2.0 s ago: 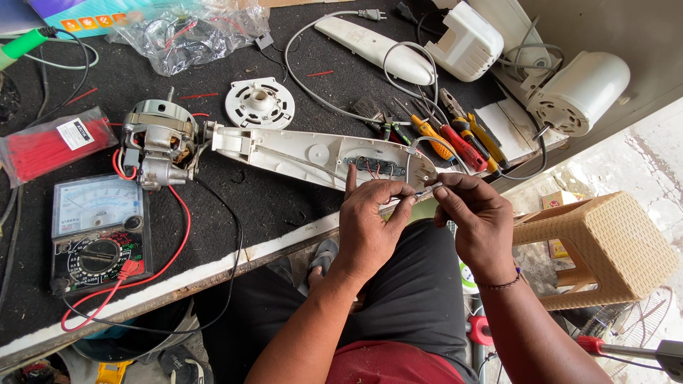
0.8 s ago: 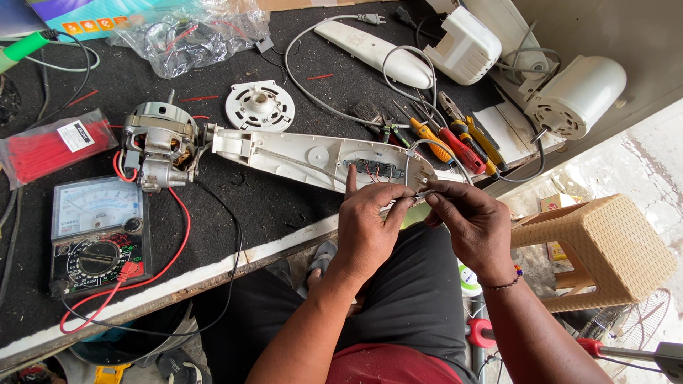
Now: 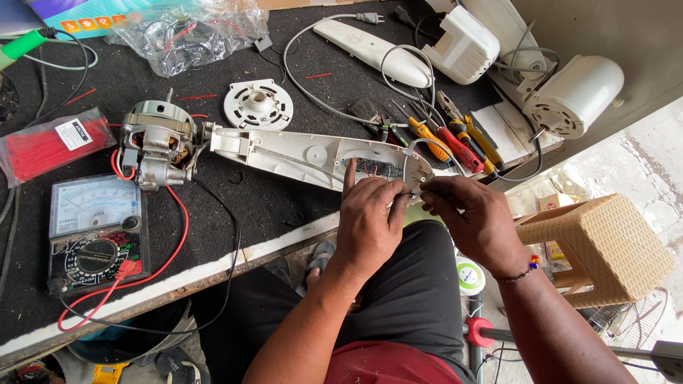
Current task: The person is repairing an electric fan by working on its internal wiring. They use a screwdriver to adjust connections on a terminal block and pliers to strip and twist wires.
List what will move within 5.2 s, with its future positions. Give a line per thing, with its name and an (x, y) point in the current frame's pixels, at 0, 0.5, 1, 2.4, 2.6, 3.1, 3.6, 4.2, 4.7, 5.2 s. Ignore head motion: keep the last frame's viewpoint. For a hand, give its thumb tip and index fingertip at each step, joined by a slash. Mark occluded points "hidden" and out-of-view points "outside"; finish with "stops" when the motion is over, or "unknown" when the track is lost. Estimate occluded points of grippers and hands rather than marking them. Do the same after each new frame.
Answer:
small white wire connector cap: (417, 193) (413, 193) (414, 187) (439, 191) (440, 192) (449, 186) hidden hidden hidden hidden
grey fan cable with thin wire ends: (410, 194) (408, 194) (409, 189) (426, 195) (428, 195) (426, 193) (416, 192) (419, 194) (425, 201) (423, 204)
left hand: (409, 193)/(406, 189) (407, 196)/(405, 191) (411, 193)/(411, 184) (417, 196)/(418, 192) (423, 195)/(422, 193) (416, 194)/(418, 191) (406, 195)/(407, 191) (414, 198)/(415, 194) (418, 203)/(425, 201) (418, 199)/(422, 199)
right hand: (427, 197)/(425, 189) (421, 199)/(414, 191) (424, 191)/(419, 181) (451, 194)/(439, 185) (450, 195)/(439, 186) (461, 188)/(454, 183) (430, 196)/(432, 179) (436, 197)/(430, 197) (431, 198)/(425, 204) (433, 214)/(429, 209)

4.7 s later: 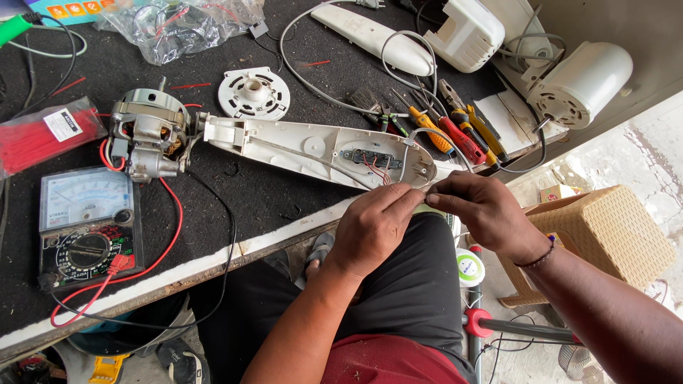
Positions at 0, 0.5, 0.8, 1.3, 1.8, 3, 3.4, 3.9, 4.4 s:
left hand: (416, 195)/(423, 194) (416, 192)/(421, 191) (414, 190)/(415, 190) (411, 190)/(414, 192) (407, 195)/(411, 193) (420, 197)/(425, 195) (421, 203)/(426, 201) (408, 192)/(413, 186) (406, 188)/(410, 184)
right hand: (429, 190)/(424, 197) (432, 206)/(427, 202) (433, 196)/(434, 178) (437, 194)/(430, 188) (429, 197)/(427, 193) (438, 188)/(426, 196) (444, 187)/(430, 198) (458, 197)/(445, 194) (456, 196)/(451, 170)

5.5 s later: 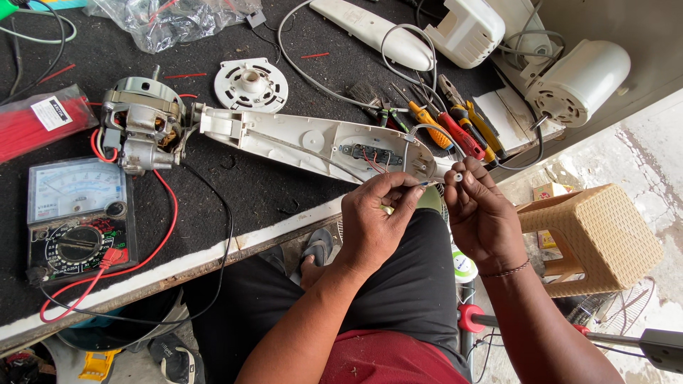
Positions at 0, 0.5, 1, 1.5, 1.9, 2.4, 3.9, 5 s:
yellow and black pliers: (466, 114) (466, 114) (466, 114) (466, 114) (466, 114) (466, 114) (466, 114) (480, 108)
small white wire connector cap: (458, 177) (443, 179) (438, 181) (436, 183) (430, 186) (424, 187) (418, 171) (400, 165)
grey fan cable with thin wire ends: (425, 185) (427, 184) (426, 185) (425, 186) (423, 189) (417, 189) (410, 177) (394, 170)
left hand: (420, 186)/(414, 184) (422, 186)/(417, 183) (420, 187)/(417, 184) (422, 187)/(417, 185) (414, 190)/(416, 186) (412, 188)/(412, 184) (407, 178)/(410, 169) (395, 174)/(394, 165)
right hand: (465, 177)/(466, 162) (457, 179)/(467, 167) (448, 180)/(459, 170) (443, 187)/(453, 172) (439, 193)/(447, 180) (433, 188)/(434, 180) (488, 120)/(488, 107) (470, 114)/(485, 108)

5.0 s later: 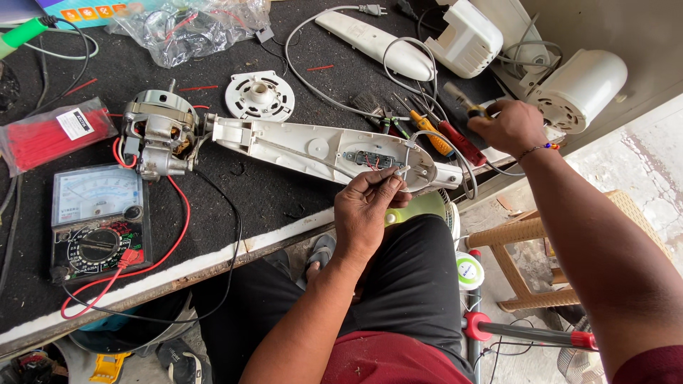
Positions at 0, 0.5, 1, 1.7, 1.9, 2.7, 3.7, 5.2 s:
yellow and black pliers: (480, 115) (545, 165) (446, 224) (444, 222) (443, 223) (443, 223) (440, 228) (442, 231)
small white wire connector cap: (402, 170) (415, 173) (422, 173) (424, 172) (424, 172) (425, 174) (425, 176) (431, 181)
grey fan cable with thin wire ends: (396, 175) (408, 179) (413, 179) (417, 179) (418, 179) (419, 182) (421, 183) (425, 187)
left hand: (397, 179)/(396, 170) (407, 185)/(407, 174) (411, 183)/(411, 175) (416, 186)/(414, 178) (417, 186)/(414, 180) (419, 187)/(415, 183) (418, 191)/(418, 181) (424, 192)/(423, 188)
right hand: (471, 121)/(485, 115) (539, 179)/(514, 166) (431, 247)/(440, 210) (433, 243)/(441, 206) (434, 243)/(441, 205) (436, 246)/(444, 213) (431, 258)/(433, 216) (417, 257)/(435, 222)

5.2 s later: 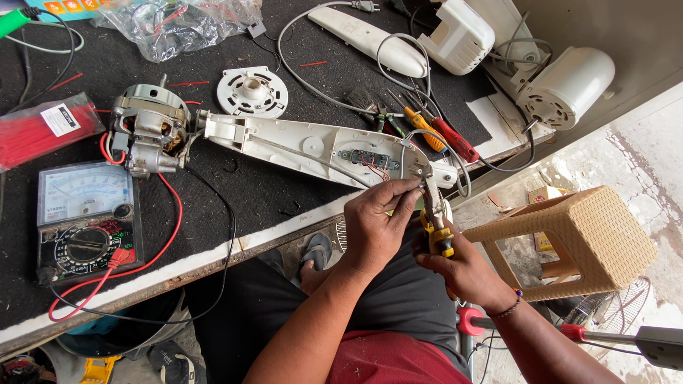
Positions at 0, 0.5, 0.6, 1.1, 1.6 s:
yellow and black pliers: (435, 227) (435, 227) (434, 227) (435, 226) (494, 211)
small white wire connector cap: (425, 178) (425, 177) (425, 177) (421, 179) (382, 157)
grey fan cable with thin wire ends: (419, 183) (419, 184) (419, 184) (417, 185) (384, 172)
left hand: (419, 189)/(417, 184) (420, 190)/(418, 185) (420, 190)/(418, 183) (420, 188)/(418, 181) (383, 171)/(375, 148)
right hand: (411, 254)/(429, 218) (415, 259)/(422, 220) (414, 258)/(425, 217) (425, 257)/(424, 217) (478, 233)/(462, 236)

